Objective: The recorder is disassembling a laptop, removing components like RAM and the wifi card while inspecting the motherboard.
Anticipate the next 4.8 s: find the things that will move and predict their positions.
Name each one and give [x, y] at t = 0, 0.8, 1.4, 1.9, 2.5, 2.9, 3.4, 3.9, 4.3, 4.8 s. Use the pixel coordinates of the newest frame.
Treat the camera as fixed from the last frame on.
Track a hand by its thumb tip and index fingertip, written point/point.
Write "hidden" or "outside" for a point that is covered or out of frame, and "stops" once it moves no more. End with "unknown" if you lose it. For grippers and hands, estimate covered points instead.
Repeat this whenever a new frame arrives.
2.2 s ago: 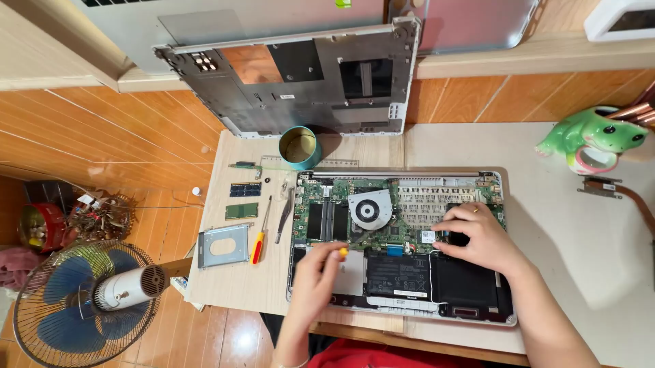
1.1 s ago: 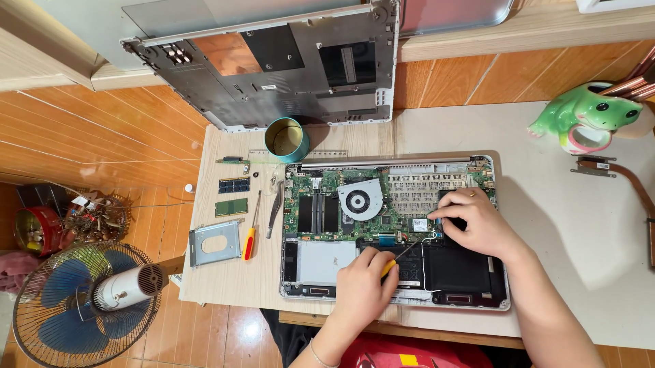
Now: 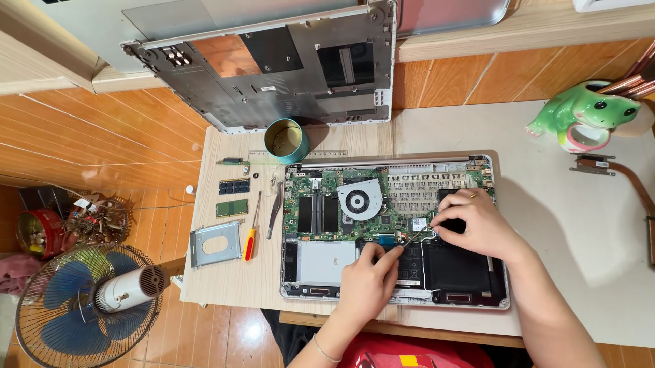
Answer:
yellow and blue screwdriver: [396, 255] [400, 259] [412, 255] [411, 250] [398, 254] [396, 257] [393, 258] [395, 255] [378, 253] [359, 254]
left hand: [395, 265]/[400, 248] [394, 279]/[406, 249] [407, 282]/[404, 269] [408, 273]/[409, 249] [391, 269]/[401, 247] [389, 277]/[402, 248] [391, 273]/[400, 249] [391, 271]/[402, 246] [384, 256]/[385, 242] [364, 257]/[364, 245]
right hand: [436, 232]/[436, 227] [434, 233]/[438, 228] [434, 231]/[439, 227] [436, 231]/[438, 225] [444, 237]/[443, 230] [439, 237]/[440, 232] [433, 235]/[436, 231] [434, 231]/[436, 229] [450, 240]/[443, 231] [447, 237]/[430, 225]

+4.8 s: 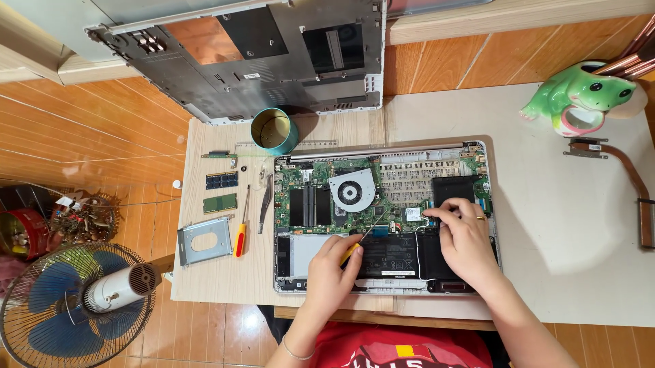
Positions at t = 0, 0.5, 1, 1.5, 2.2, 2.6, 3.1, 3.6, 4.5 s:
yellow and blue screwdriver: [355, 246] [387, 243] [392, 240] [391, 240] [391, 240] [391, 240] [390, 241] [389, 245] [379, 247]
left hand: [360, 249]/[359, 237] [387, 252]/[389, 239] [390, 252]/[392, 237] [390, 252]/[391, 236] [389, 252]/[391, 236] [389, 253]/[391, 236] [390, 252]/[391, 237] [388, 256]/[388, 241] [378, 256]/[378, 242]
right hand: [443, 227]/[427, 215] [439, 221]/[426, 213] [439, 224]/[425, 213] [421, 230]/[429, 220] [419, 224]/[428, 222] [427, 224]/[433, 220] [425, 223]/[426, 207] [425, 224]/[425, 210] [417, 223]/[417, 207]

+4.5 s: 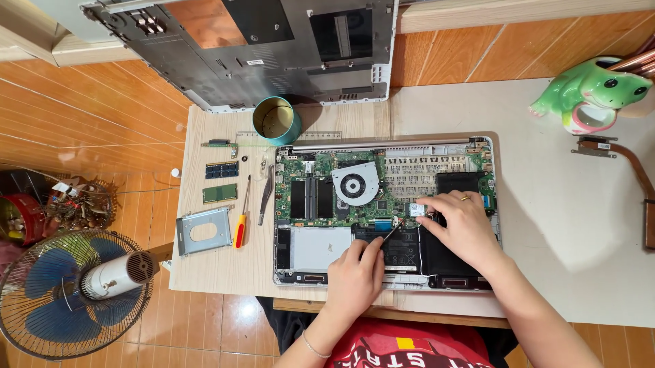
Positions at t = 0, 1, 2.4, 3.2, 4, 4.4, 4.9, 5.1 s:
yellow and blue screwdriver: [381, 243] [362, 239] hidden hidden [355, 219] stops
small wifi card with white label: [418, 210] [419, 211] [423, 199] [422, 207] [236, 174] [191, 163] [206, 158] [206, 158]
left hand: [380, 253]/[380, 238] [366, 247]/[366, 233] [406, 203]/[414, 192] [408, 213]/[414, 203] [237, 180]/[236, 174] [184, 163]/[185, 158] [201, 159]/[199, 151] [224, 184]/[222, 174]
right hand: [419, 220]/[420, 204] [429, 213]/[435, 207] [423, 208]/[426, 189] [426, 211]/[434, 205] [437, 189]/[445, 167] [439, 177]/[441, 170] [425, 193]/[421, 180] [423, 220]/[423, 202]

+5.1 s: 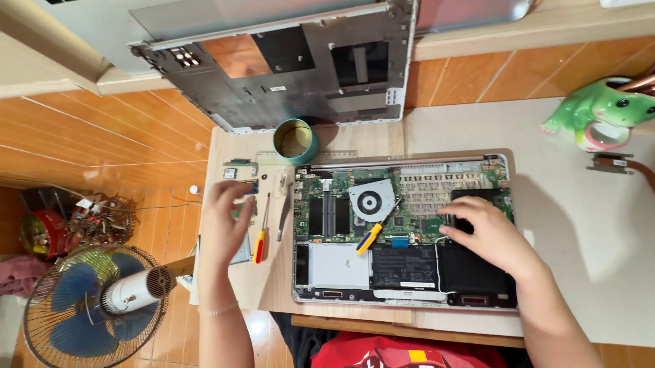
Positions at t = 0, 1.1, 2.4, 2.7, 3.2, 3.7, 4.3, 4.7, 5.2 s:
opened laptop with exposed motherboard: [403, 229] [403, 229] [403, 229] [432, 237] [448, 241] [473, 262] [489, 267] [488, 260] [487, 253]
yellow and blue screwdriver: [376, 232] [385, 220] [311, 298] [333, 200] [347, 237] [413, 337] [374, 274] [341, 222] [353, 241]
left hand: [249, 196]/[246, 186] [378, 233]/[379, 212] [317, 298]/[316, 283] [334, 202]/[333, 188] [347, 237]/[344, 216] [402, 341]/[404, 316] outside [354, 224]/[355, 209] [355, 242]/[351, 222]
right hand: [442, 231]/[441, 213] [439, 305]/[438, 272] [522, 285]/[587, 257] [522, 327]/[527, 289] [528, 312]/[537, 271] [538, 241]/[560, 212] [502, 200]/[520, 169] unknown

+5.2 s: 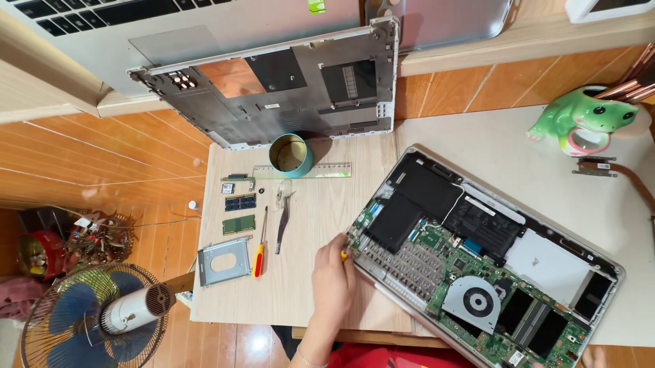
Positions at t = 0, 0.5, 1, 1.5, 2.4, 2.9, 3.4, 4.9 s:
opened laptop with exposed motherboard: [481, 261] [453, 246] [445, 224] stops
yellow and blue screwdriver: [346, 254] [340, 293] [340, 293] [298, 228] [309, 234] stops
yellow and red screwdriver: [260, 250] [260, 250] [260, 250] [260, 250] [254, 258] [284, 272] [312, 272] hidden
left hand: [349, 254]/[344, 235] [340, 302]/[334, 280] [339, 295]/[335, 278] [305, 246]/[294, 225] [256, 268]/[237, 251] [285, 272]/[282, 261] [303, 284]/[304, 278] [329, 282]/[345, 255]
right hand: [570, 354]/[616, 343] [538, 276]/[590, 263] [525, 238]/[566, 225] [428, 308]/[436, 266] [407, 304]/[394, 281] [394, 297]/[385, 276] [359, 281]/[345, 266] [355, 284]/[353, 267]

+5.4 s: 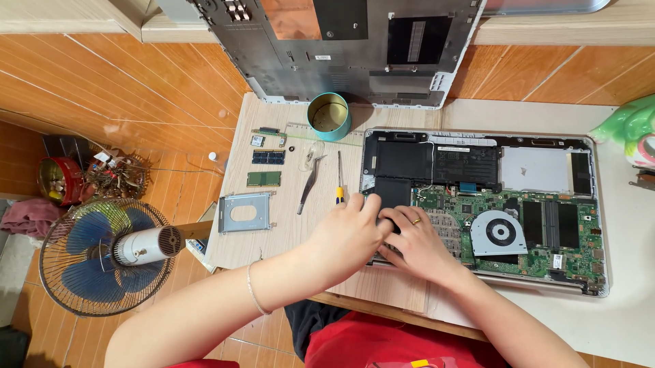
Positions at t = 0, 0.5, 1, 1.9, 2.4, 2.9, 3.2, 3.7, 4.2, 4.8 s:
yellow and red screwdriver: hidden hidden hidden hidden hidden [330, 216] [304, 201] [322, 202] stops
metal tweezers: [308, 185] [308, 185] [308, 185] [308, 185] [308, 185] [308, 185] [308, 185] [309, 182] [295, 224] [354, 240]
left hand: [370, 238]/[378, 222] [367, 239]/[367, 230] [365, 227]/[364, 212] [363, 230]/[364, 220] [363, 232]/[377, 212] [331, 202]/[315, 207] [305, 208]/[296, 197] [312, 190]/[300, 186] [321, 218]/[316, 215] [368, 247]/[372, 234]
right hand: [380, 247]/[381, 233] [381, 249]/[382, 233] [381, 245]/[379, 233] [382, 244]/[380, 233] [380, 244]/[379, 232] [380, 243]/[370, 225] [381, 241]/[373, 223] [383, 241]/[376, 221] [386, 237]/[386, 209] [382, 244]/[381, 234]

